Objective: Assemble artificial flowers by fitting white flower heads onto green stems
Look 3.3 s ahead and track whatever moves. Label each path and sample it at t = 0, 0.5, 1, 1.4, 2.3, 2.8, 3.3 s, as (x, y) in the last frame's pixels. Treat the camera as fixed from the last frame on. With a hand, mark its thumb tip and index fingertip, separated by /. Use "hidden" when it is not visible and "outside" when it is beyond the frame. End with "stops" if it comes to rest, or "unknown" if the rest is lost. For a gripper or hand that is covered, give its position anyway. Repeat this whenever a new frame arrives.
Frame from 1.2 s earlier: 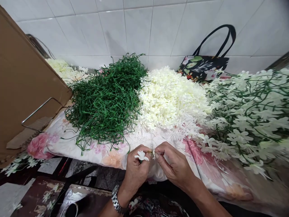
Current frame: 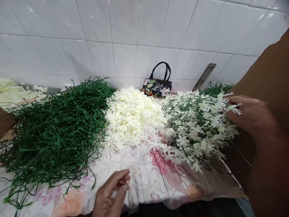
thin branched green stem: hidden hidden (89, 180) (91, 179) (122, 189) (129, 184) (125, 180)
small white flower piece: hidden hidden hidden hidden (123, 176) (131, 177) (126, 191)
left hand: (128, 182)/(128, 173) (112, 180)/(117, 174) (73, 188)/(84, 182) (85, 182)/(91, 184) (100, 198)/(111, 198) (105, 198)/(111, 187) (122, 183)/(129, 176)

